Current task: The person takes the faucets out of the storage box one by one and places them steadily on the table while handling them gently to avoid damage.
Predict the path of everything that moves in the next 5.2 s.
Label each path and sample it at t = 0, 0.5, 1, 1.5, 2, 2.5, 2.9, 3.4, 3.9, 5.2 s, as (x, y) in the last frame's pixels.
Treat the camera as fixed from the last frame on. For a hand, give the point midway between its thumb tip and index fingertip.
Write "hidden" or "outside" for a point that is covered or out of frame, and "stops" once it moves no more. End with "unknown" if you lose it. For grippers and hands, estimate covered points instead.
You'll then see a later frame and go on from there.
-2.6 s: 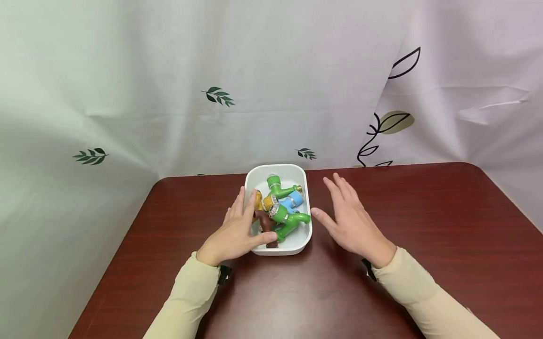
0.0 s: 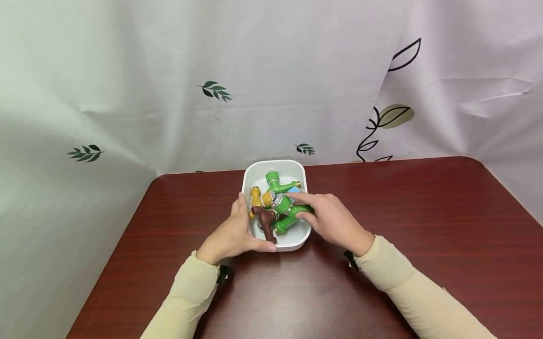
green faucet: (291, 212) (294, 209) (299, 202) (305, 189) (315, 181) (323, 175) (329, 172) (333, 173) (333, 178) (330, 186)
right hand: (288, 207) (291, 205) (297, 198) (307, 185) (318, 175) (328, 170) (335, 166) (341, 167) (340, 173) (337, 184)

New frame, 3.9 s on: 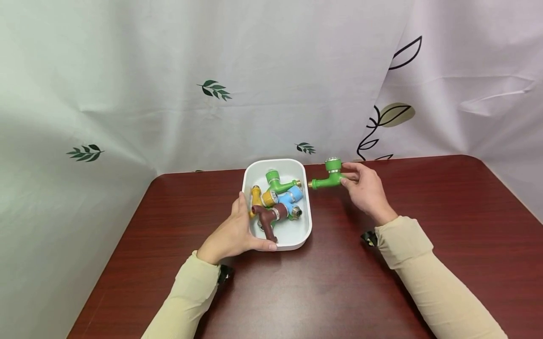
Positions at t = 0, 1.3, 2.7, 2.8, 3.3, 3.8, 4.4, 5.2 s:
green faucet: (333, 177) (330, 185) (331, 186) (331, 186) stops
right hand: (341, 172) (337, 183) (337, 190) (338, 191) (341, 190) (341, 192) (341, 190) (333, 182)

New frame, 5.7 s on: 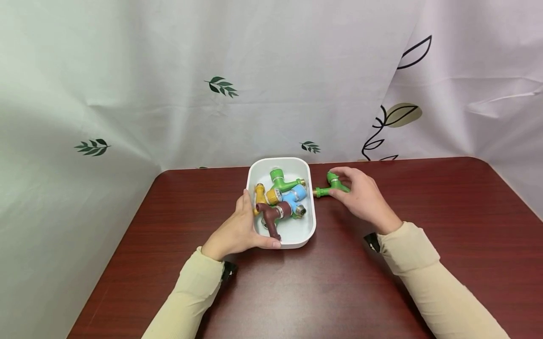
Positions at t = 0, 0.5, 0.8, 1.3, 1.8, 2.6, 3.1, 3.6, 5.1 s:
right hand: (328, 182) (318, 187) (311, 191) (295, 199) (283, 206) (279, 211) (278, 214) (278, 213) (282, 211)

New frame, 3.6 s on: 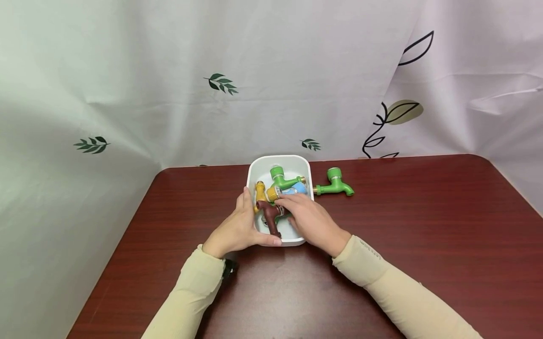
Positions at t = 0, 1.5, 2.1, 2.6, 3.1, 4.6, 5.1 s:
brown faucet: (271, 212) (275, 210) (275, 207) (278, 205) (283, 199) (304, 179) (317, 173)
right hand: (278, 211) (282, 209) (283, 207) (286, 204) (293, 199) (313, 184) (326, 177)

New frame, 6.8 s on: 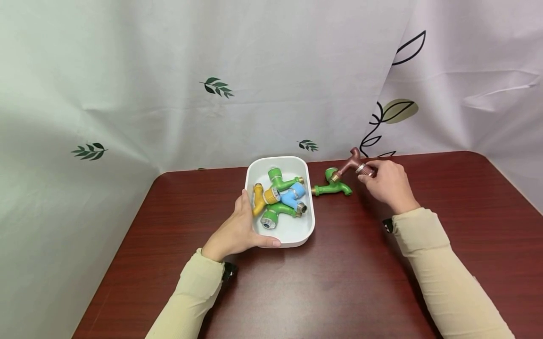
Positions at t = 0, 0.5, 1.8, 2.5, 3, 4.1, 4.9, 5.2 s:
brown faucet: (355, 164) (361, 166) (369, 171) stops
right hand: (362, 171) (368, 173) (375, 180) (375, 181) (375, 181) (372, 165) (344, 161) (332, 165)

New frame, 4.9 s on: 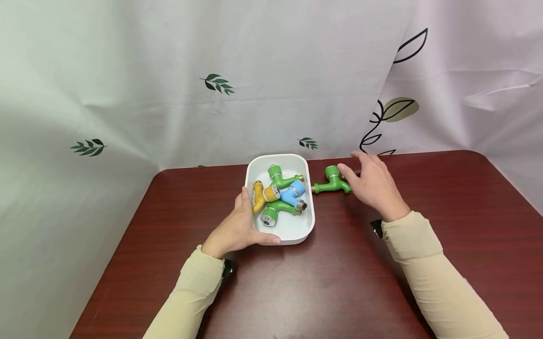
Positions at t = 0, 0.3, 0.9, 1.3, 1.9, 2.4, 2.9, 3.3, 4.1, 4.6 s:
right hand: (345, 159) (332, 163) (304, 174) (291, 182) (276, 192) (269, 196) (266, 201) (266, 201) (265, 203) (268, 205)

